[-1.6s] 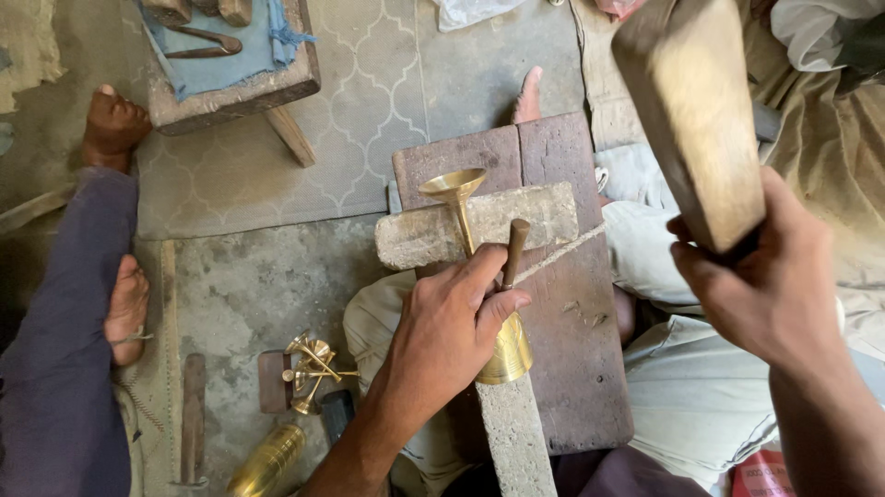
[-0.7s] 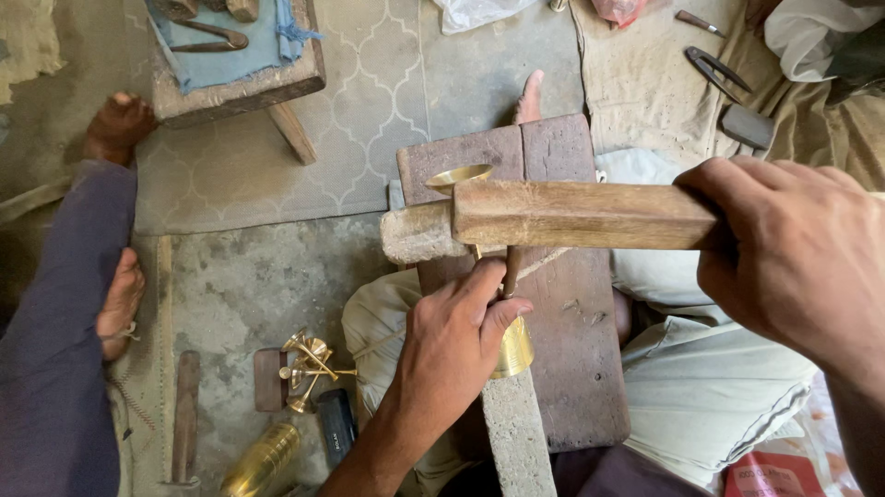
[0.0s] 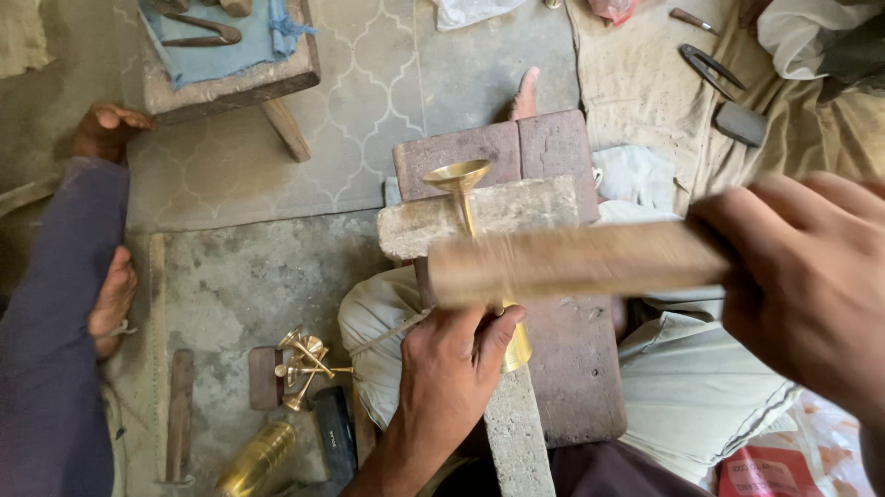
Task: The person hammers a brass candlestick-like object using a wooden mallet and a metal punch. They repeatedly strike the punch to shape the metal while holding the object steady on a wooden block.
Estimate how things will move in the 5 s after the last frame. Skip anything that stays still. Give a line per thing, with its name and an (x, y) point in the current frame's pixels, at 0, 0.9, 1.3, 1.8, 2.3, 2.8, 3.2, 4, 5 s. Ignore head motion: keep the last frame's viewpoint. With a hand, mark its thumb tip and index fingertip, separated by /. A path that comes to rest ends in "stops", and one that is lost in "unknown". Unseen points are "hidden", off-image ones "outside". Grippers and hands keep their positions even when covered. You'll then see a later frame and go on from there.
wooden mallet bar: (602, 260) (761, 171) (669, 177) (610, 186) (766, 167) (706, 248) (783, 135) (483, 250) (563, 246)
metal punch: hidden (553, 246) (531, 251) (480, 269) (555, 265) (531, 282) (508, 256) (450, 309) (440, 308)
brass goblet: (473, 235) (473, 235) (473, 235) (473, 235) (473, 235) (473, 235) (473, 235) (473, 235) (485, 271)
left hand: (508, 312)/(485, 302) (547, 288)/(545, 252) (533, 296)/(514, 275) (509, 295)/(481, 293) (523, 293)/(540, 282) (521, 303)/(520, 291) (523, 299)/(497, 285) (485, 313)/(471, 319) (469, 334)/(454, 316)
right hand: (735, 259)/(706, 212) (728, 282)/(750, 233) (725, 245)/(729, 196) (742, 190)/(703, 132) (762, 278)/(766, 235) (788, 276)/(783, 245) (785, 235)/(771, 203) (631, 214)/(588, 171) (510, 341)/(532, 288)

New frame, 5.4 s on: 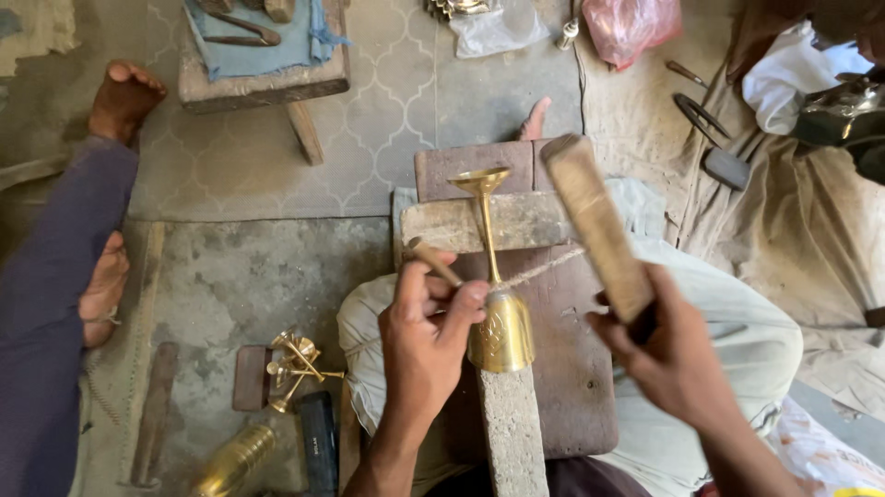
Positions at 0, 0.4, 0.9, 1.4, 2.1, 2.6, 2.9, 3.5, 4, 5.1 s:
wooden mallet bar: (602, 237) (582, 138) (671, 207) (647, 153) (621, 207) (639, 165) (699, 134) (727, 334) (703, 259) (864, 403)
metal punch: (440, 268) (465, 249) (542, 244) (507, 254) (500, 272) (498, 251) (525, 253) (598, 308) (569, 283) (447, 285)
left hand: (475, 282)/(456, 263) (501, 266)/(479, 264) (522, 284)/(530, 260) (529, 287)/(505, 272) (523, 286)/(494, 281) (521, 276)/(494, 268) (540, 290)/(517, 273) (555, 299)/(579, 304) (540, 297)/(553, 280) (462, 296)/(445, 275)
right hand: (595, 321)/(615, 278) (681, 186)/(671, 114) (764, 240)/(749, 183) (736, 191)/(716, 134) (748, 196)/(709, 142) (745, 173)/(728, 110) (739, 214)/(715, 157) (698, 342)/(726, 325) (717, 289)/(735, 253) (783, 442)/(814, 439)

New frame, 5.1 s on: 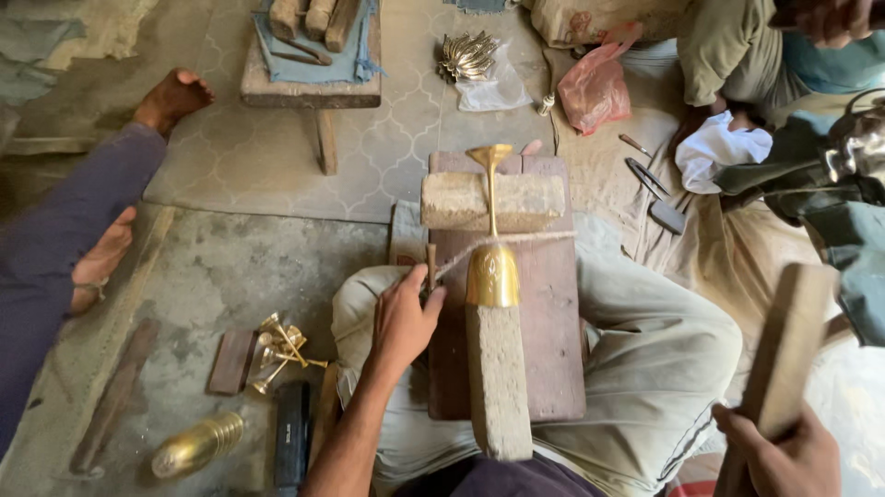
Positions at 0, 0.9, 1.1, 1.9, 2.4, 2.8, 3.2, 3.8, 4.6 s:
wooden mallet bar: (781, 366) (478, 200) (494, 195) (682, 182) (672, 129) (713, 179) (722, 182) (694, 185) (603, 214)
metal punch: (431, 269) (443, 267) (435, 263) (471, 204) (494, 207) (513, 208) (509, 209) (494, 215) (508, 221)
brass goblet: (494, 237) (468, 229) (466, 218) (474, 199) stops
white rope: (523, 237) (479, 284) (479, 283) (511, 268) stops
left hand: (445, 279)/(429, 261) (464, 283)/(448, 274) (454, 278)/(441, 270) (491, 230)/(477, 207) (501, 238)/(489, 214) (509, 242)/(506, 215) (508, 240)/(503, 212) (500, 244)/(488, 224) (504, 246)/(500, 223)
right hand: (729, 412)/(753, 408) (459, 246)/(502, 216) (469, 248)/(483, 217) (637, 263)/(657, 231) (637, 229)/(664, 205) (675, 267)/(705, 250) (671, 271)/(692, 258) (650, 266)/(673, 244) (644, 245)/(663, 211)

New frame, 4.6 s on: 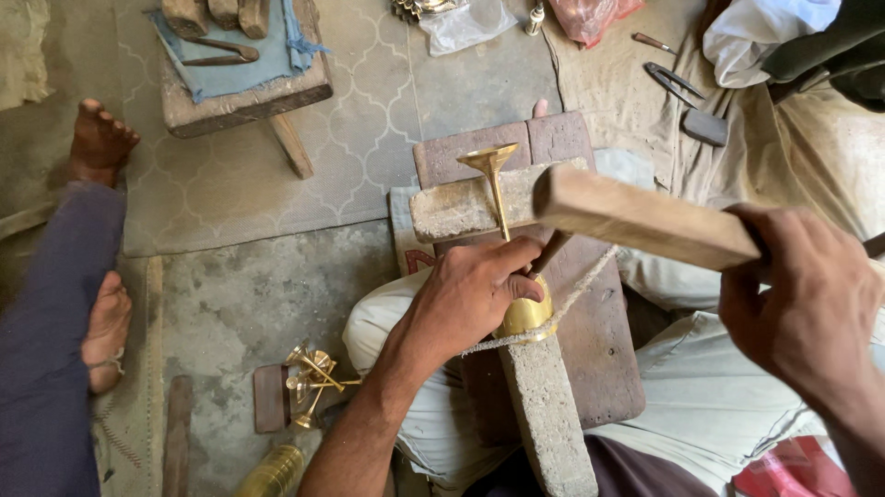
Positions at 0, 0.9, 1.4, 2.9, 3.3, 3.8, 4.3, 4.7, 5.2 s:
wooden mallet bar: (657, 224) (741, 91) (678, 87) (535, 103) (538, 254) (683, 193) (592, 182) (594, 196) (620, 211)
metal punch: (546, 255) (526, 254) (511, 255) (483, 269) (490, 254) (499, 233) (500, 234) (512, 237) (527, 251)
left hand: (544, 287)/(537, 258) (534, 288)/(517, 270) (528, 285)/(514, 271) (514, 289)/(497, 284) (502, 301)/(491, 291) (526, 263)/(502, 244) (525, 264)/(505, 247) (531, 271)/(507, 259) (536, 287)/(519, 255)
right hand: (711, 262)/(737, 220) (691, 212)/(701, 171) (665, 196)/(662, 148) (628, 180)/(618, 149) (654, 221)/(639, 190) (678, 277)/(700, 249) (683, 199)/(685, 167) (695, 219)/(695, 191) (720, 262)/(721, 236)

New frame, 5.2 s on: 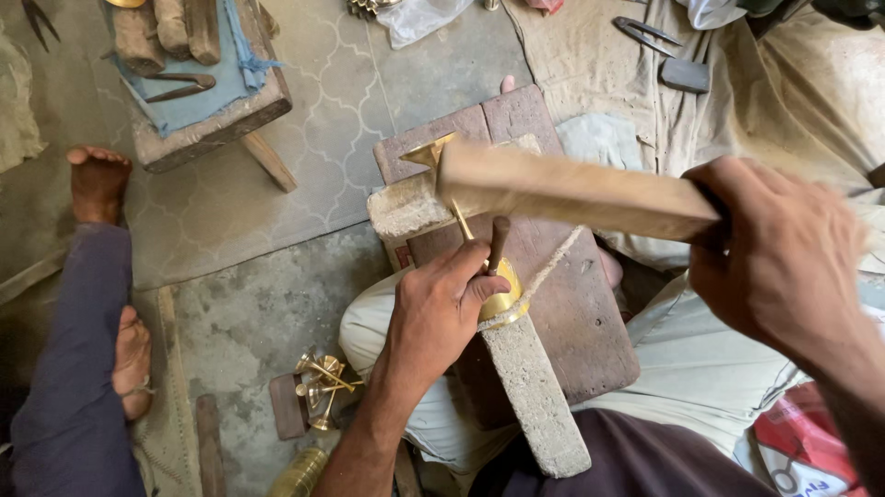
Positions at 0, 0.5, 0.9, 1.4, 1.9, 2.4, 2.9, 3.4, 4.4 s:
wooden mallet bar: (595, 193) (715, 147) (701, 250) (710, 226) (642, 103) (504, 159) (488, 206) (470, 288) (479, 190)
metal punch: (496, 248) (502, 269) (511, 289) (430, 305) (467, 253) (457, 266) (442, 294) (442, 288) (444, 277)
left hand: (510, 284)/(490, 253) (504, 301)/(496, 263) (488, 311)/(505, 281) (470, 312)/(458, 305) (496, 284)/(470, 262) (488, 283)/(462, 279) (480, 298)/(460, 308) (481, 314)/(466, 319) (482, 283)/(462, 282)
right hand: (704, 235)/(701, 208) (673, 276)/(693, 234) (696, 311)/(723, 277) (692, 308)/(731, 283) (664, 215)/(690, 147) (627, 149)/(597, 117) (585, 144)/(556, 125) (614, 204)/(574, 168) (613, 133)/(530, 104)

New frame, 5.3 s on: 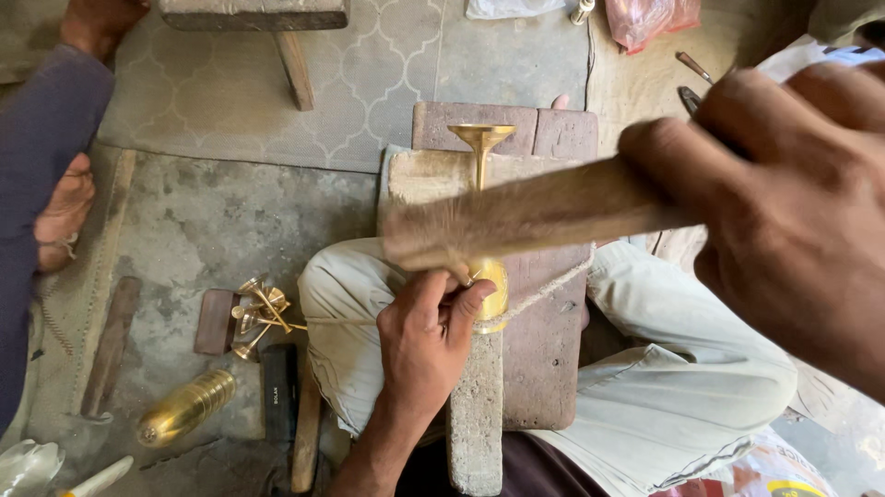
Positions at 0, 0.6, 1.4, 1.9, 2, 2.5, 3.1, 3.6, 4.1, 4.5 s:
wooden mallet bar: (560, 207) (660, 288) (750, 240) (486, 221) (532, 244) (572, 237) (649, 221) (673, 347) (722, 334) (662, 333)
metal punch: (459, 273) (559, 286) (438, 271) (449, 278) (450, 285) (485, 268) (529, 248) (574, 299) (566, 284) (574, 303)
left hand: (486, 285)/(461, 279) (515, 291)/(540, 278) (476, 292)/(454, 272) (477, 293)/(457, 286) (474, 291)/(456, 291) (479, 290)/(461, 294) (525, 282)/(525, 250) (530, 295)/(556, 295) (539, 314)/(551, 277) (533, 302)/(556, 295)
right hand: (689, 180)/(637, 129) (695, 330)/(721, 298) (697, 319)/(739, 290) (662, 258)/(622, 189) (674, 251)/(633, 190) (725, 245)/(701, 170) (723, 270)/(716, 226) (633, 385)/(660, 361) (669, 375)/(698, 373) (667, 380)/(707, 355)

